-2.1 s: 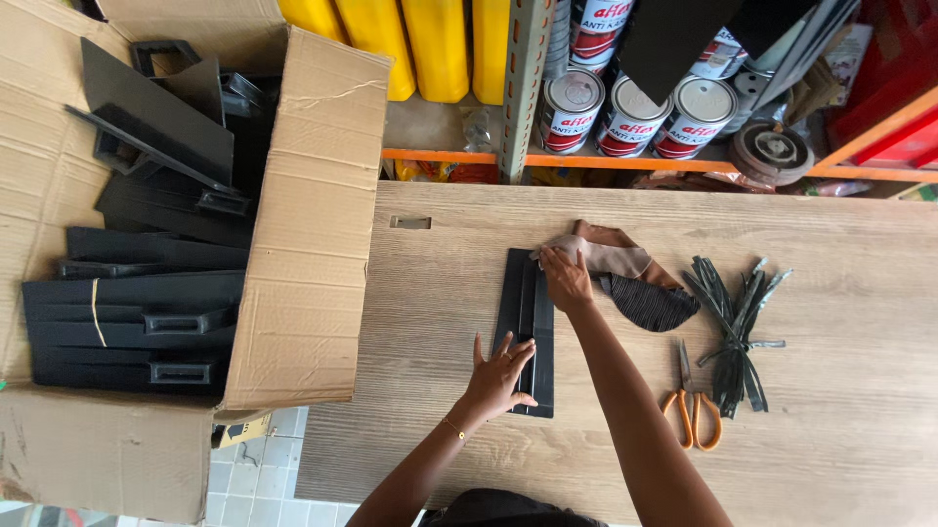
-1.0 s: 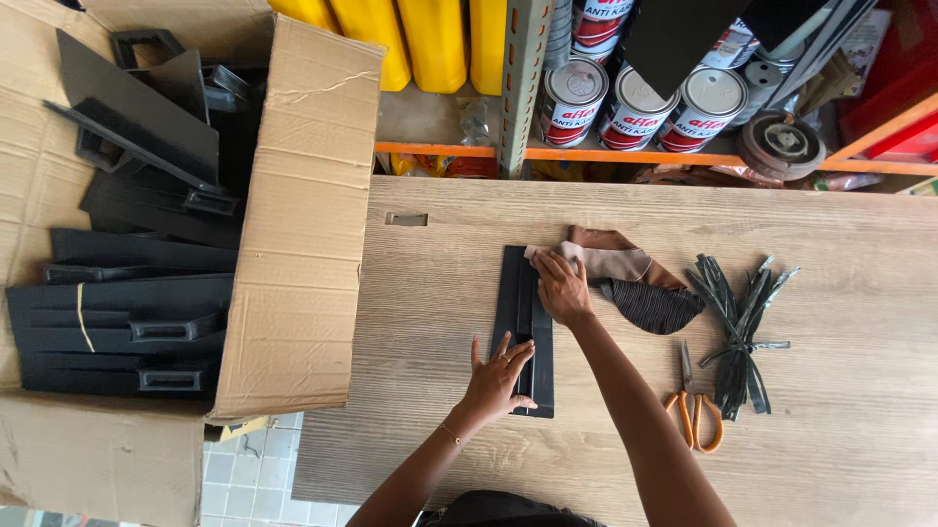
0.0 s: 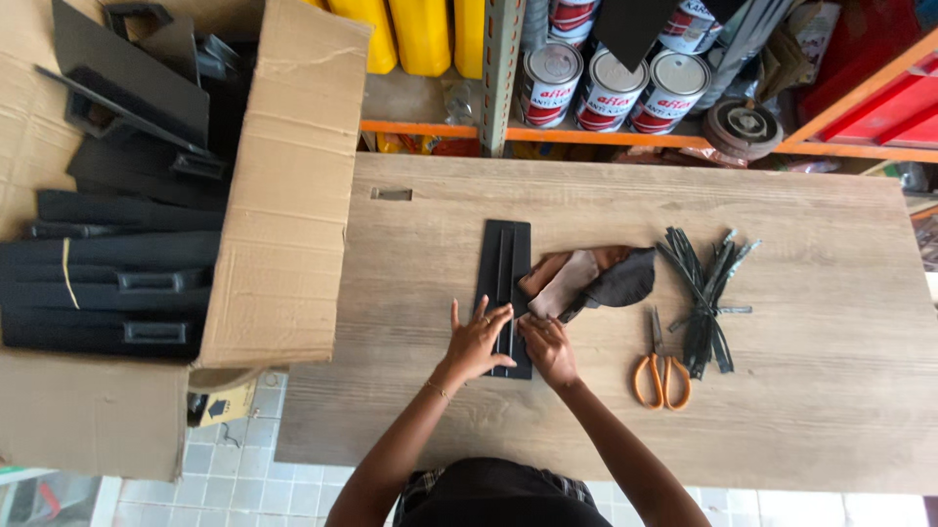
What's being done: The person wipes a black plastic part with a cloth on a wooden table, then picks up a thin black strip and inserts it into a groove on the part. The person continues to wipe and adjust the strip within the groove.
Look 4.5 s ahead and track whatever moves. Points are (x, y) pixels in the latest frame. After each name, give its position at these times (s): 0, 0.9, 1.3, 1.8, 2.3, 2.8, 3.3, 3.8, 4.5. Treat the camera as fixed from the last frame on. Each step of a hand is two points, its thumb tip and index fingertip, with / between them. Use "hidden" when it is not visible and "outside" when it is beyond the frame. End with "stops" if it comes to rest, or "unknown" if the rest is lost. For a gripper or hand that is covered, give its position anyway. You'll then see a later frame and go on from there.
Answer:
black plastic trowel-like part: (504, 299) (504, 303) (503, 301) (503, 301) (506, 300) (504, 299) (498, 300) (495, 314) (488, 323)
brown, pink and black cloth: (589, 280) (594, 286) (600, 274) (602, 270) (607, 263) (606, 267) (602, 263) (595, 282) (597, 294)
left hand: (512, 366)/(511, 313) (514, 369)/(513, 315) (514, 368)/(510, 314) (516, 370)/(511, 314) (513, 366)/(511, 312) (513, 367)/(511, 313) (509, 367)/(510, 312) (468, 372)/(497, 325) (488, 347)/(477, 293)
right hand: (525, 335)/(519, 329) (526, 339)/(514, 310) (526, 311)/(514, 275) (524, 305)/(514, 271) (524, 292)/(512, 257) (533, 296)/(512, 266) (520, 280)/(512, 256) (543, 315)/(539, 307) (527, 328)/(517, 297)

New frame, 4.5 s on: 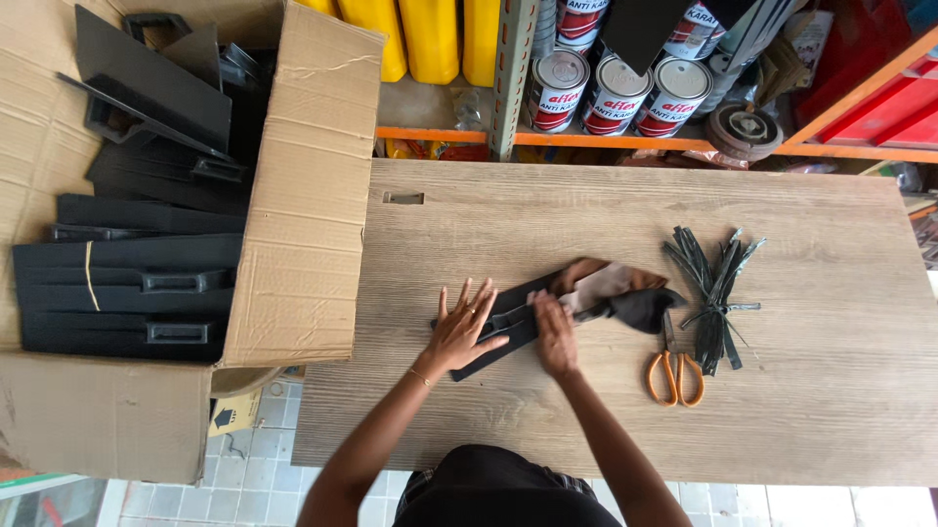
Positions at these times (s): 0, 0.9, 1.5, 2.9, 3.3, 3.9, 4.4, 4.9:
brown, pink and black cloth: (613, 291) (633, 285) (624, 281) (599, 294) (605, 290) (610, 291) (636, 281) (636, 280)
left hand: (509, 344)/(496, 291) (498, 310)/(482, 275) (500, 312)/(477, 284) (492, 331)/(498, 309) (492, 332)/(497, 310) (491, 332)/(496, 311) (493, 329)/(484, 299) (502, 317)/(488, 287)
right hand: (543, 327)/(534, 296) (533, 317)/(543, 288) (528, 319)/(539, 289) (496, 346)/(503, 311) (529, 337)/(521, 310) (513, 334)/(520, 310) (575, 306)/(570, 286) (571, 292)/(571, 289)

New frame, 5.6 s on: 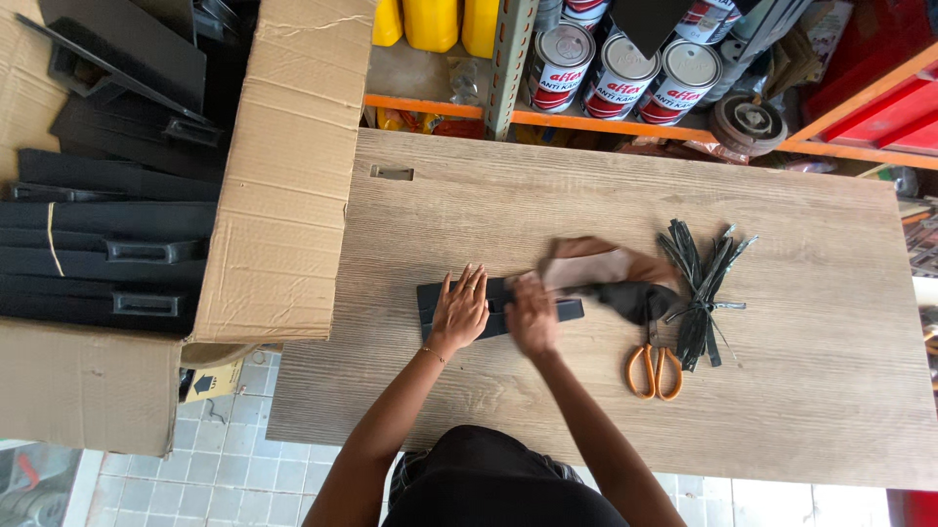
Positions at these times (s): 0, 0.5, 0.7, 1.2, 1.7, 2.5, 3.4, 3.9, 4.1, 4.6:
black plastic trowel-like part: (498, 307) (488, 324) (483, 324) (487, 324) (479, 323) (491, 326) stops
brown, pink and black cloth: (611, 277) (607, 285) (609, 289) (590, 298) (570, 276) (584, 290) (620, 271) (615, 273) (617, 273) (594, 275)
left hand: (486, 304)/(486, 275) (479, 311)/(493, 290) (488, 308)/(500, 281) (487, 300)/(465, 248) (488, 297)/(482, 243) (505, 301)/(508, 247) (509, 308)/(517, 254) stops
right hand: (508, 303)/(515, 280) (541, 336)/(538, 315) (538, 359)/(536, 330) (503, 359)/(496, 326) (493, 286)/(480, 254) (511, 344)/(499, 321) (551, 258)/(545, 246) (540, 284)/(529, 277) (546, 284)/(535, 268) (506, 301)/(501, 279)

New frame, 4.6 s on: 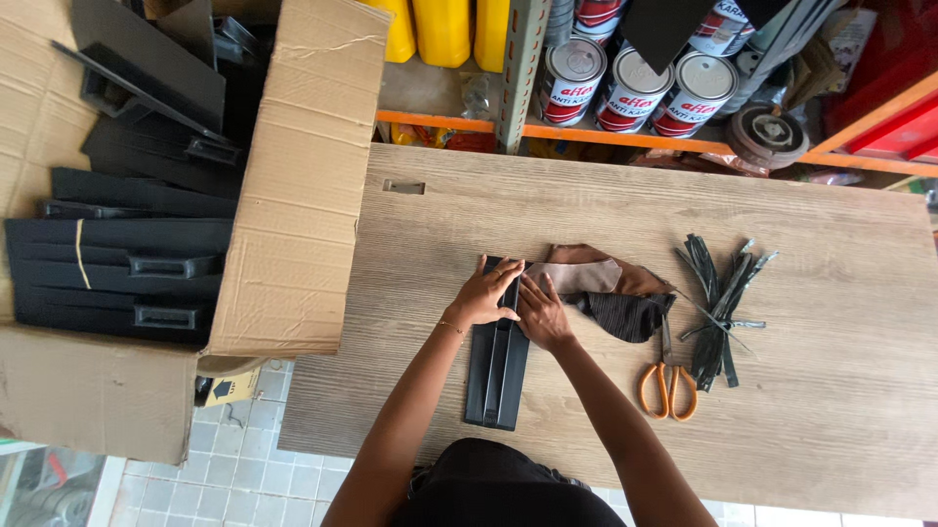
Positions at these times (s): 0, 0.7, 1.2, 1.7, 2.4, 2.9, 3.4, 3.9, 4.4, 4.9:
brown, pink and black cloth: (604, 288) (609, 286) (612, 285) (622, 288) (613, 283) (611, 283) (619, 287) (616, 296) (585, 300) (580, 303)
left hand: (517, 321)/(524, 268) (515, 322)/(522, 268) (515, 320)/(523, 266) (516, 319)/(522, 266) (515, 319)/(522, 265) (515, 320)/(521, 266) (515, 321)/(522, 266) (512, 323)/(508, 257) stops
right hand: (514, 314)/(509, 291) (521, 296)/(518, 266) (518, 292)/(521, 263) (527, 300)/(537, 273) (517, 294)/(519, 267) (515, 300)/(519, 265) (523, 303)/(529, 269) (541, 308)/(538, 303) (504, 303)/(502, 273) (502, 329)/(499, 298)

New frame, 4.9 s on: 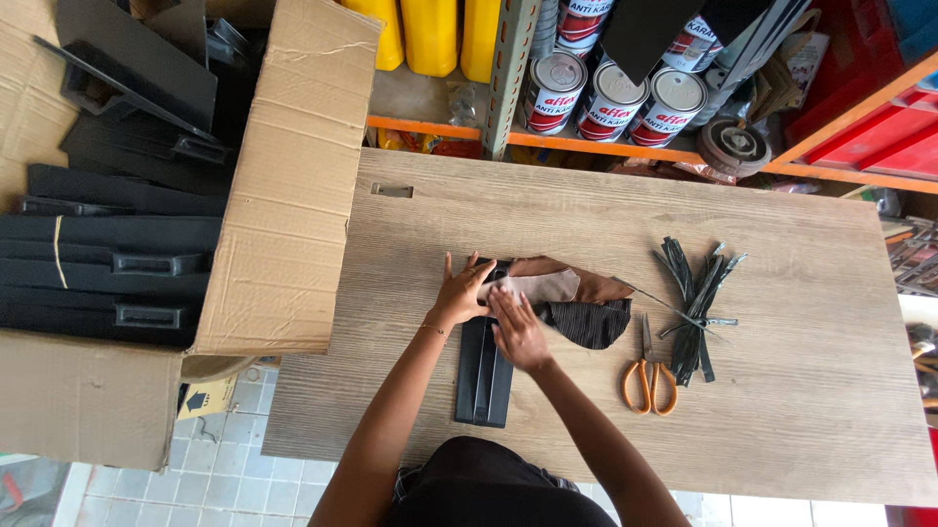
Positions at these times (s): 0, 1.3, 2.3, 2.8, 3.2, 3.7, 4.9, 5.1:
black plastic trowel-like part: (487, 343) (486, 342) (488, 341) (488, 342) (486, 343) (485, 343) (476, 335) (462, 326)
brown, pink and black cloth: (566, 299) (574, 292) (596, 288) (599, 283) (599, 284) (600, 282) stops
left hand: (489, 313)/(495, 260) (497, 317)/(493, 259) (496, 317)/(494, 260) (494, 316)/(493, 260) (496, 319)/(496, 262) (493, 318)/(496, 263) (488, 311)/(517, 272) (490, 303)/(523, 291)
right hand: (490, 326)/(487, 295) (499, 338)/(498, 321) (513, 339)/(516, 310) (519, 301)/(507, 268) (531, 306)/(516, 280) (535, 302)/(522, 277) (534, 299)/(529, 294) (557, 294)/(560, 286)

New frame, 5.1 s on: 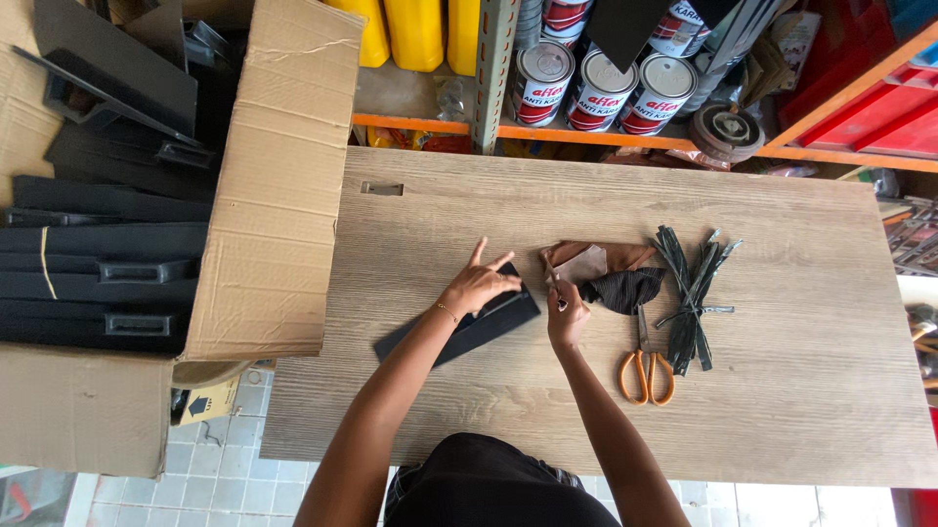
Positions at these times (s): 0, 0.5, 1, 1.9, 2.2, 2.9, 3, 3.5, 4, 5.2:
black plastic trowel-like part: (459, 325) (452, 321) (453, 322) (452, 322) (450, 322) (476, 312) (476, 313) (487, 307) stops
brown, pink and black cloth: (602, 274) (601, 277) (605, 272) (602, 273) (600, 276) (589, 289) (588, 289) (582, 284) (577, 288) (586, 251)
left hand: (486, 301)/(519, 288) (509, 353)/(525, 282) (525, 329)/(522, 272) (525, 329)/(522, 274) (523, 331)/(527, 279) (518, 369)/(527, 309) (518, 367)/(509, 308) (508, 372)/(499, 309) (490, 371)/(497, 311) (488, 373)/(496, 312)
right hand: (553, 289)/(556, 282) (531, 321)/(520, 294) (537, 318)/(524, 288) (537, 311)/(519, 293) (546, 325)/(522, 308) (525, 355)/(521, 350) (525, 354)/(522, 350) (518, 331)/(500, 313) (513, 358)/(498, 333) (516, 282)/(501, 253)

